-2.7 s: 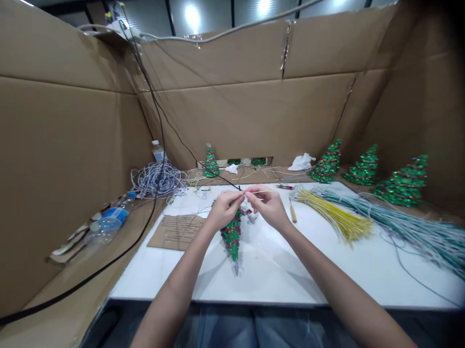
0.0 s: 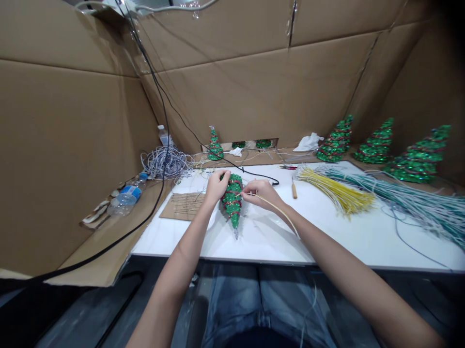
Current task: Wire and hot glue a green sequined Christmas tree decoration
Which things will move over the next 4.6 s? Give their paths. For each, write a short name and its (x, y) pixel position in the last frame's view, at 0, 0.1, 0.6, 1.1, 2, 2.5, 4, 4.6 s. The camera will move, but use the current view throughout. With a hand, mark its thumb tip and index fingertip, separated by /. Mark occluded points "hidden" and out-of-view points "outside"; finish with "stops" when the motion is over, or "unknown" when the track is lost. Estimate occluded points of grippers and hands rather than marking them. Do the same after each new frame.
thin yellow and white wire: (275, 207) (276, 210) (265, 216) (267, 212) (257, 218) (239, 222) (236, 211) (242, 205)
left hand: (229, 172)/(232, 174) (229, 172)/(233, 175) (228, 170)/(232, 175) (229, 171)/(232, 177) (229, 171)/(231, 178) (228, 170)/(231, 176) (234, 170)/(230, 184) (232, 167)/(228, 184)
right hand: (239, 195)/(237, 188) (239, 196)/(236, 190) (236, 203)/(233, 197) (236, 202)/(232, 197) (233, 209)/(231, 201) (231, 219)/(233, 215) (233, 214)/(233, 210) (242, 208)/(241, 203)

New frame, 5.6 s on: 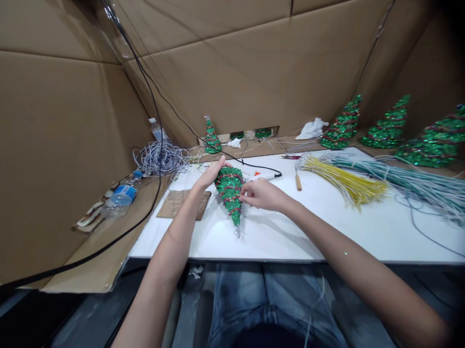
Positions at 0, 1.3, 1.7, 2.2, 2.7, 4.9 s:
left hand: (224, 155)/(232, 170) (229, 162)/(229, 180) (224, 157)/(226, 181) (222, 156)/(224, 182) (218, 157)/(234, 179) unknown
right hand: (239, 201)/(239, 196) (245, 199)/(245, 198) (246, 199)/(247, 199) (245, 198)/(246, 200) (243, 196)/(245, 200) (248, 202)/(245, 208)

